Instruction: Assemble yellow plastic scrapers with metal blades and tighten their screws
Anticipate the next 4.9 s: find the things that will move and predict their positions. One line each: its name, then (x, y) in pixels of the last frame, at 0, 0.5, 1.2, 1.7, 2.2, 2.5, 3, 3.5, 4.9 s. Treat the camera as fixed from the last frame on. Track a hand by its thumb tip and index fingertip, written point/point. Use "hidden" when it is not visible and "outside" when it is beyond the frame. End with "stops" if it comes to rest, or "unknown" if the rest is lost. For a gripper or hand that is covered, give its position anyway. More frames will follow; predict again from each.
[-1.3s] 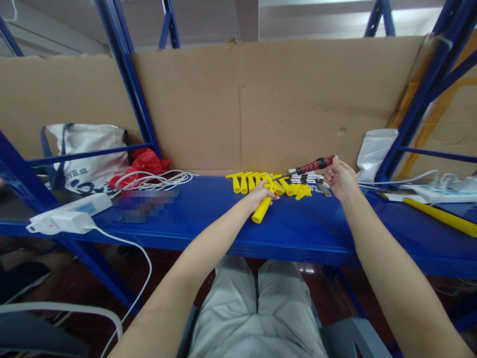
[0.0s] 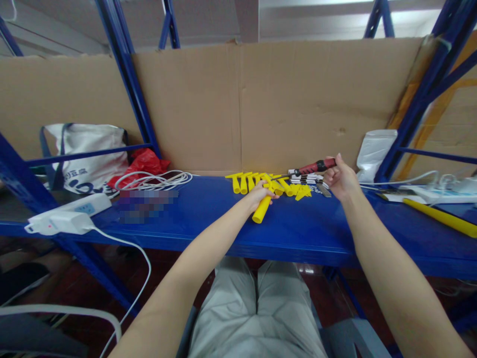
right hand: (335, 149)/(329, 159) (333, 151)/(337, 167) (332, 151)/(336, 166) (330, 150)/(329, 159) (329, 153)/(329, 163) (328, 152)/(326, 160) (328, 154)/(332, 165) (327, 153)/(329, 163) (322, 157)/(330, 164)

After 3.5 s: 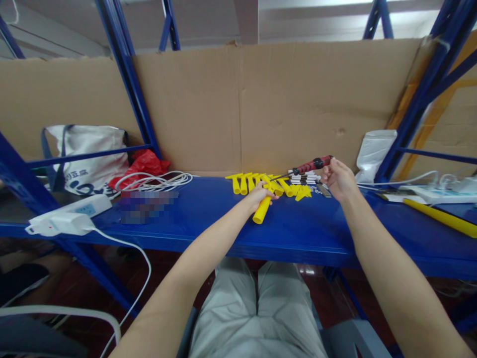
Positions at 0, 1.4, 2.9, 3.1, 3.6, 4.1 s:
red and black screwdriver: (308, 166) (311, 169) (294, 190) (291, 197) (291, 201) (291, 201)
right hand: (327, 154)/(329, 164) (322, 157)/(329, 164) (301, 181)/(307, 186) (299, 191)/(304, 196) (320, 187)/(328, 186) (320, 186)/(325, 184)

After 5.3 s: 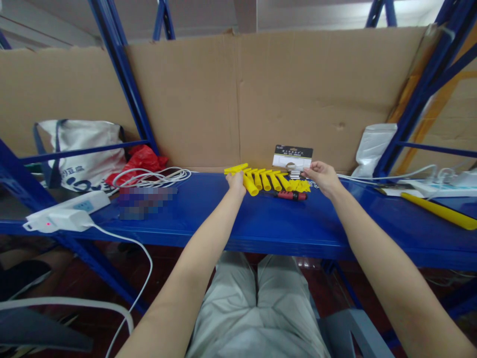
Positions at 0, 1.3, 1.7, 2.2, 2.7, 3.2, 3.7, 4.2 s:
yellow plastic scraper with blade: (245, 179) (278, 190) (284, 197) (288, 197) (283, 196) (274, 200) (272, 200) (283, 202)
black and white packaging card: (292, 160) (272, 175) (278, 169) (278, 166) (272, 167) (267, 175) (270, 177) (271, 182)
left hand: (245, 171)/(239, 165) (263, 170)/(264, 168) (264, 170)/(270, 168) (272, 168)/(273, 168) (266, 171)/(266, 168) (261, 178)/(255, 162) (261, 178)/(256, 168) (266, 177)/(264, 169)
right hand: (300, 167)/(307, 169) (280, 179)/(291, 179) (286, 172)/(296, 175) (287, 171)/(297, 174) (286, 173)/(291, 171) (277, 186)/(279, 178) (281, 185)/(278, 181) (273, 193)/(272, 182)

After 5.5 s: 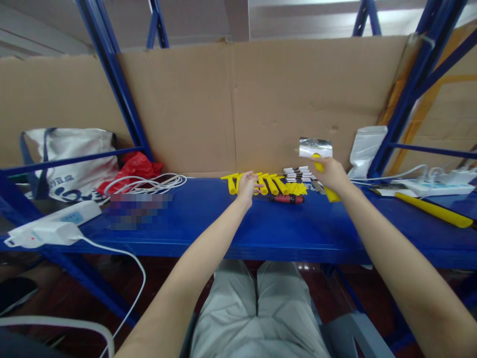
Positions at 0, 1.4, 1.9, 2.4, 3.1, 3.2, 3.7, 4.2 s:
yellow plastic scraper with blade: (324, 176) (425, 207) (419, 204) (420, 204) (428, 206) stops
black and white packaging card: (315, 148) (390, 189) stops
left hand: (257, 178)/(254, 169) (261, 185)/(262, 177) (261, 185)/(262, 179) (265, 186)/(267, 181) (267, 196)/(272, 196) (267, 196)/(273, 197) (273, 195)/(275, 195) (275, 193)/(276, 191)
right hand: (314, 171)/(309, 160) (407, 199)/(408, 200) (400, 198)/(406, 199) (403, 197)/(406, 196) unknown

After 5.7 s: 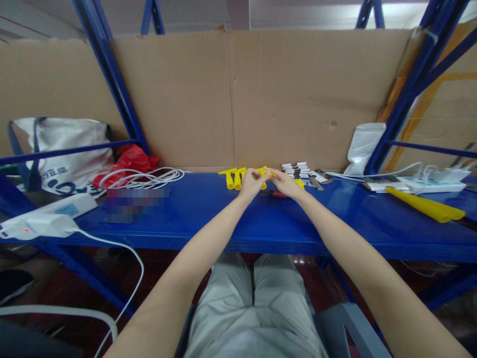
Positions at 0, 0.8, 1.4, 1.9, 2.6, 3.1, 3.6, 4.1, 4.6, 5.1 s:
yellow plastic scraper handle: (266, 175) (265, 171) (275, 172) (256, 171) (258, 187) stops
metal scraper blade: hidden hidden hidden (316, 184) (316, 184) (316, 183) (304, 175) (289, 165) (275, 178) (276, 178)
left hand: (268, 172)/(259, 175) (253, 166)/(258, 171) (272, 184)/(269, 185) (259, 175)/(256, 172) (264, 188)/(266, 179) (264, 189)/(268, 180) (265, 190)/(268, 180) (266, 188)/(267, 180) stops
right hand: (267, 176)/(258, 169) (271, 173)/(267, 162) (279, 164)/(277, 158) (271, 170)/(265, 162) (311, 179)/(324, 182) (312, 180)/(324, 182) unknown

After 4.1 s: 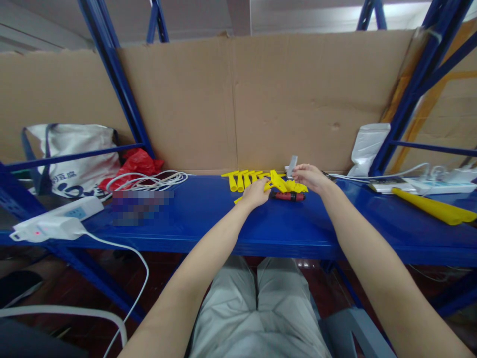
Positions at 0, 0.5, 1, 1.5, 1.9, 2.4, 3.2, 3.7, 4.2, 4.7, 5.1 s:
metal scraper blade: (292, 167) (279, 180) (280, 180) (280, 180) (280, 179) (278, 180) (289, 189) (284, 185) stops
small yellow plastic clamp plate: hidden hidden hidden hidden hidden hidden hidden (301, 185) (301, 185) (310, 172) (316, 157)
left hand: (269, 190)/(270, 182) (270, 189)/(268, 182) (270, 189)/(269, 182) (271, 189)/(270, 183) (271, 189)/(269, 182) (269, 190)/(275, 181) (278, 193)/(283, 183) stops
right hand: (290, 176)/(296, 170) (285, 190)/(284, 184) (285, 187)/(287, 186) (284, 186)/(285, 185) (280, 184)/(287, 186) (276, 186)/(282, 188) (281, 181)/(285, 183) (306, 185)/(301, 182) (301, 192)/(296, 188) (306, 171)/(302, 171) (312, 161)/(324, 151)

